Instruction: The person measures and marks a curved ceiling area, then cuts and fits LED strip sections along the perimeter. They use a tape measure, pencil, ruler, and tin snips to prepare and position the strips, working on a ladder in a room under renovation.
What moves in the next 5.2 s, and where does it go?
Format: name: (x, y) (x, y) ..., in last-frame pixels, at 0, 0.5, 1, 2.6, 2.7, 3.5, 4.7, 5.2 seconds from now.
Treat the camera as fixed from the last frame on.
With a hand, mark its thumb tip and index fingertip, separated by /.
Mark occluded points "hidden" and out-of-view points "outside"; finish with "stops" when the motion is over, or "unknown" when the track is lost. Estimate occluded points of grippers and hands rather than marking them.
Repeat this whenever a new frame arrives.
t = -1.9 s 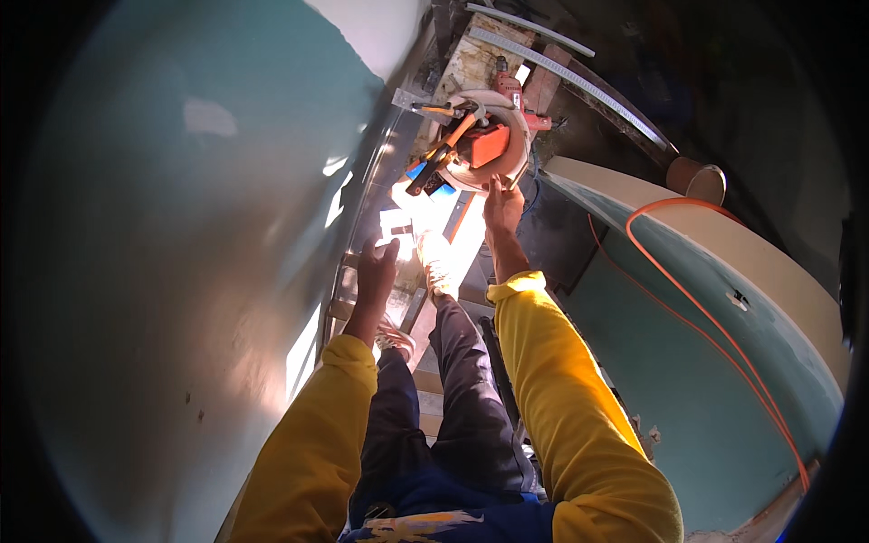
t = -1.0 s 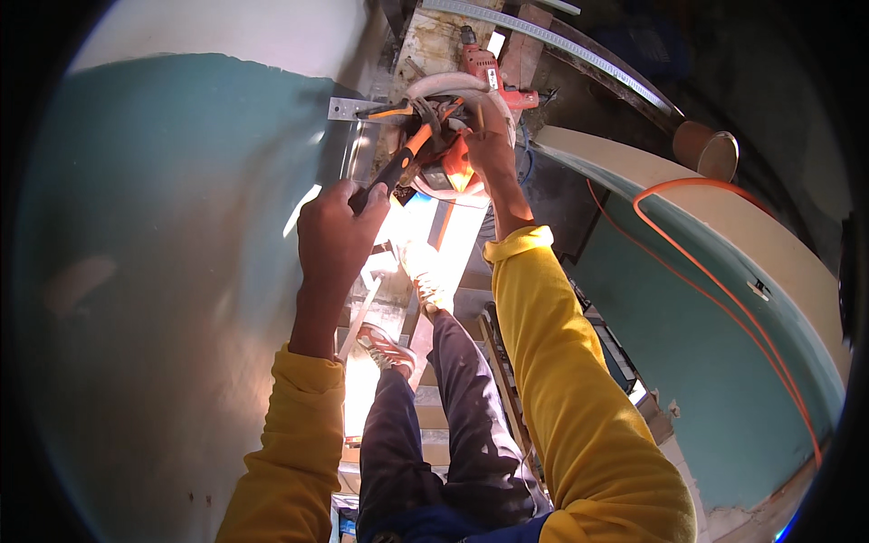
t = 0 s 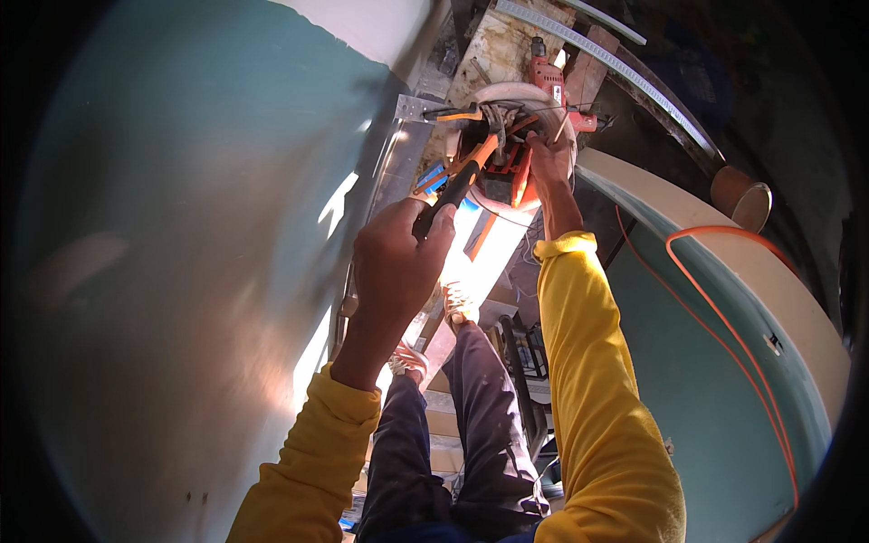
claw hammer with orange and black handle: (466, 174) (429, 166) (429, 155) hidden hidden hidden hidden hidden
black tape measure: hidden (578, 192) (559, 287) hidden hidden hidden hidden hidden
orange pencil: (561, 128) (624, 231) (623, 333) hidden hidden hidden hidden hidden
left hand: (444, 214)/(427, 226) (386, 191)/(367, 187) (389, 212)/(373, 202) unknown
right hand: (530, 128)/(533, 126) (599, 221)/(588, 226) (594, 331)/(587, 337) unknown

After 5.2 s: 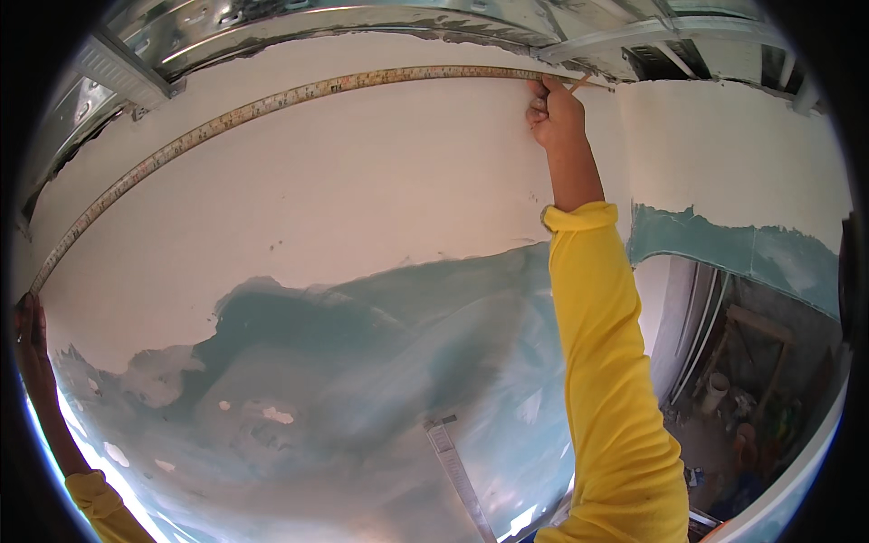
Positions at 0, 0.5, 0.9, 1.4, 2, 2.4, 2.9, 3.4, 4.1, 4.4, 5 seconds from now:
right hand: (546, 78)/(545, 80) (555, 85)/(553, 86) (584, 81)/(578, 79) (583, 79)/(577, 77) (581, 87)/(574, 72) (585, 93)/(576, 73) (588, 79)/(579, 75) (590, 80)/(577, 71) (588, 84)/(578, 73) (586, 88)/(580, 72) unknown

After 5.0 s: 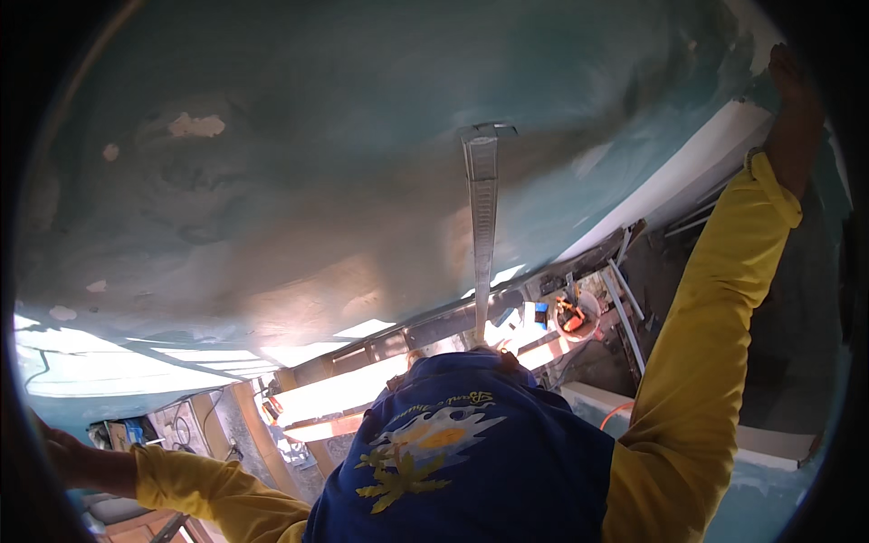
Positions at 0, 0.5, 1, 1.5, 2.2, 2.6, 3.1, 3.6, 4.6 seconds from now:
black tape measure: hidden (45, 396) (128, 116) (295, 154) (305, 139) (341, 121) (457, 174) (413, 159) (392, 205)
orange pencil: hidden hidden hidden hidden (479, 331) (491, 332) (480, 280) (463, 255) (473, 294)

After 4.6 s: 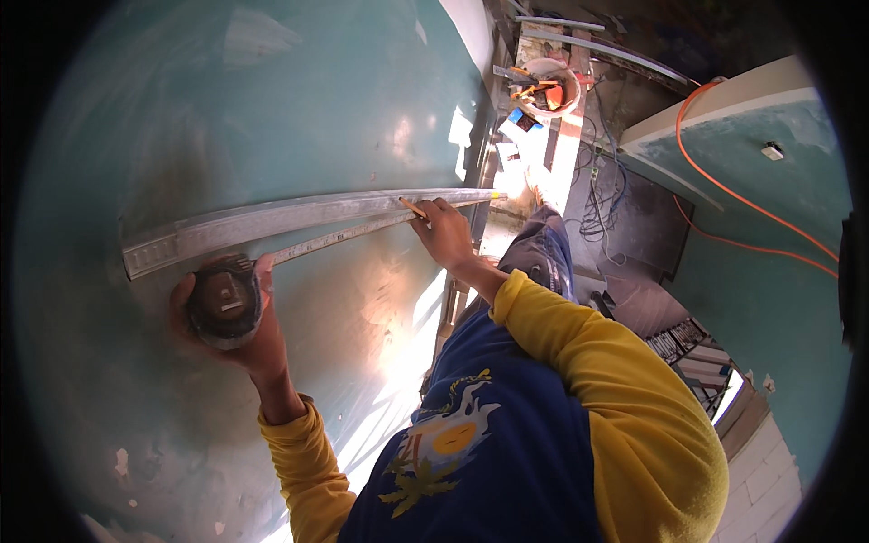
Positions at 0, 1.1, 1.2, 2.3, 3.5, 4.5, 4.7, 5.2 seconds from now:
black tape measure: (224, 303) (301, 274) (301, 275) (320, 252) (136, 267) (109, 289) stops
orange pencil: (413, 209) (429, 202) (430, 199) (423, 201) (426, 197) (236, 242) (232, 246) (229, 249)
left hand: (265, 259)/(186, 275) (334, 246)/(270, 249) (332, 245)/(268, 248) (329, 235)/(269, 232) (133, 261)/(69, 282) (137, 262)/(76, 274) stops
right hand: (413, 221)/(418, 210) (439, 212)/(440, 205) (438, 211)/(439, 201) (421, 211)/(421, 189) (420, 209)/(423, 186) (199, 251)/(186, 241) (194, 253)/(185, 245) (192, 257)/(182, 249)

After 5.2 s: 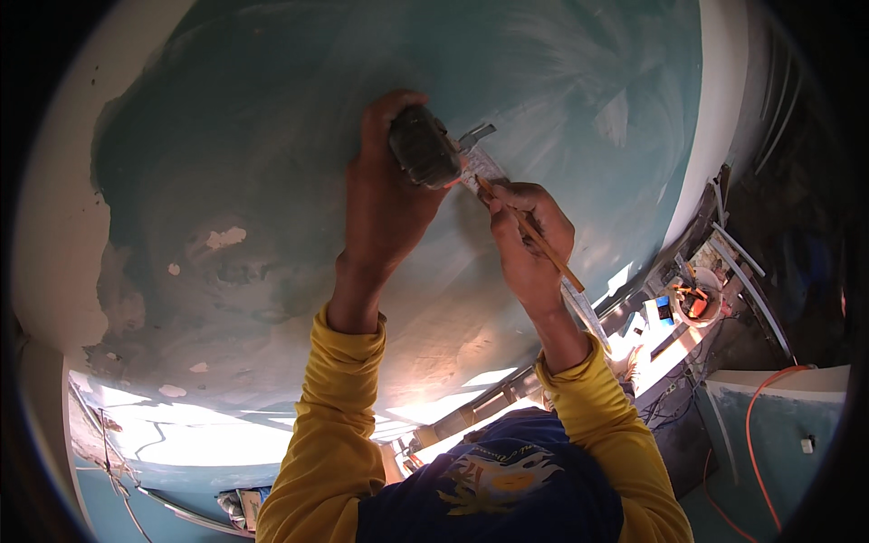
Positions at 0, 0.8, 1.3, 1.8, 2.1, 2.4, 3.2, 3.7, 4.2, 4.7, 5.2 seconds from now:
black tape measure: (425, 147) (425, 151) (426, 154) (430, 155) (422, 164) (416, 181) (421, 181) (408, 230) (368, 294) (332, 320) (339, 334)
orange pencil: (532, 235) (536, 233) (540, 235) (531, 235) (546, 224) (543, 221) (545, 216) hidden hidden hidden hidden
left hand: (464, 162)/(417, 99) (464, 165)/(420, 102) (460, 170)/(423, 107) (459, 170)/(425, 109) (454, 173)/(412, 117) (448, 185)/(400, 138) (457, 187)/(414, 141) (424, 249)/(392, 191) (388, 308)/(361, 262) (362, 339)/(317, 290) (362, 345)/(332, 307)
right hand: (497, 206)/(499, 196) (502, 207)/(503, 193) (506, 204)/(508, 193) (501, 206)/(501, 194) (511, 192)/(512, 183) (502, 189)/(502, 178) (513, 188)/(513, 177) (588, 196)/(564, 197) (481, 289)/(481, 283) (476, 361)/(472, 351) (457, 369)/(460, 364)

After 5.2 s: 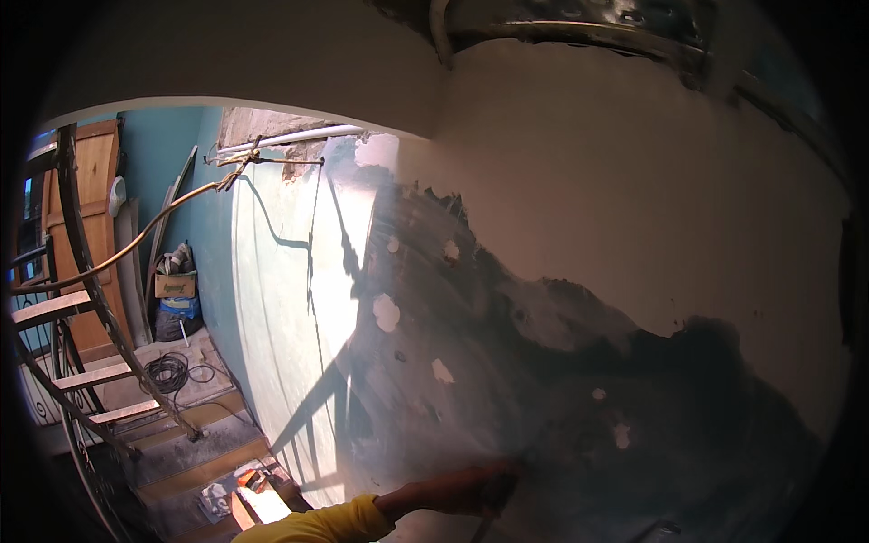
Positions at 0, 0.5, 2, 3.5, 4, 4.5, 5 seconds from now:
black tape measure: (497, 491) (496, 520) (491, 525) hidden (477, 530) outside outside
left hand: (497, 514)/(519, 480) outside/(517, 515) outside/(512, 516) outside/(496, 539) outside/(487, 522) outside outside

